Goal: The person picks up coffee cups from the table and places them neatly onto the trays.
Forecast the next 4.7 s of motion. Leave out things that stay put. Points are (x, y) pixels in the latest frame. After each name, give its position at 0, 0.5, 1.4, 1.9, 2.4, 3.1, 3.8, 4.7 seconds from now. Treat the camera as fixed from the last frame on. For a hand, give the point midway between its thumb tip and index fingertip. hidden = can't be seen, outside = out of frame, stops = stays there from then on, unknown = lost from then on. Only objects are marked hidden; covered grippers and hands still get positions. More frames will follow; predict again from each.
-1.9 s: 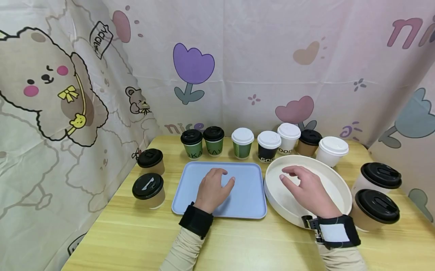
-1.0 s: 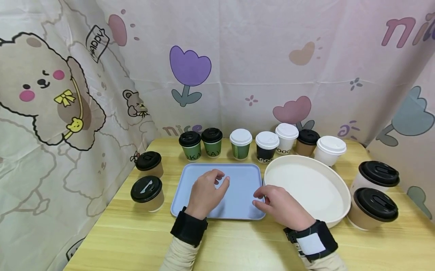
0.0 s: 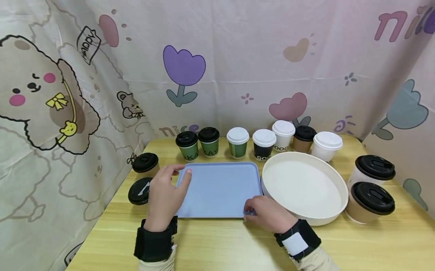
brown paper cup with white-marked black lid: (145, 196) (145, 196) (145, 196) (145, 196) (152, 191) (153, 193) (168, 178) (192, 165)
left hand: (182, 171) (165, 171) (159, 181) (157, 183) (152, 187) (146, 188) (162, 175) (188, 163)

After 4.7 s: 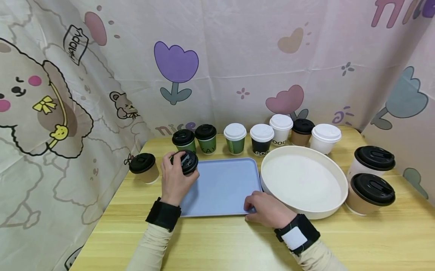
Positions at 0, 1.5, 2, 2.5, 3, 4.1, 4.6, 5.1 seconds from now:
left hand: (185, 163) (186, 160) (184, 158) (182, 159) (182, 159) (182, 159) (179, 153) (149, 152)

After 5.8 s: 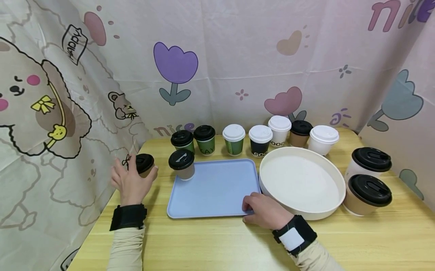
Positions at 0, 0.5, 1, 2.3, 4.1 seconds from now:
brown paper cup with plain black lid: (143, 168) (143, 169) (146, 170) (149, 170) (165, 176)
left hand: (137, 162) (140, 168) (142, 170) (139, 167) (157, 172)

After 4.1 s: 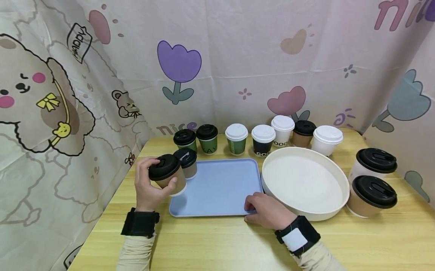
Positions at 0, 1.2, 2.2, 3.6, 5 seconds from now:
brown paper cup with plain black lid: (168, 175) (172, 180) (174, 184) (177, 187) (178, 188)
left hand: (159, 170) (165, 176) (167, 180) (170, 185) (175, 184)

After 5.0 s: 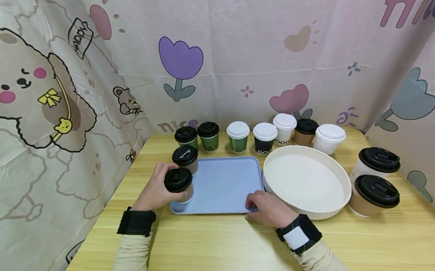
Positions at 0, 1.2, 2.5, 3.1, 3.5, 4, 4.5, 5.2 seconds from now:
left hand: (176, 182) (177, 182) (168, 168) (172, 136) (179, 125) (186, 126) (189, 127) (188, 131)

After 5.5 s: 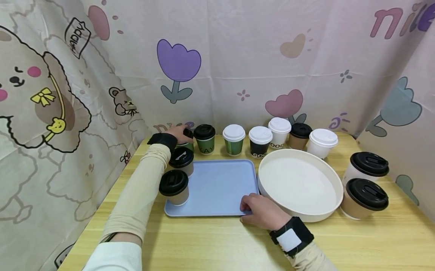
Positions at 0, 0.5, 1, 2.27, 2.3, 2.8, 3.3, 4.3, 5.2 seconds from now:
green paper cup with black lid: (184, 140) (184, 140) (184, 140) (184, 140) (184, 140) (184, 137) (180, 135) (181, 129) (182, 128)
left hand: (184, 133) (184, 134) (184, 134) (185, 133) (184, 133) (184, 129) (180, 127) (177, 118) (179, 116)

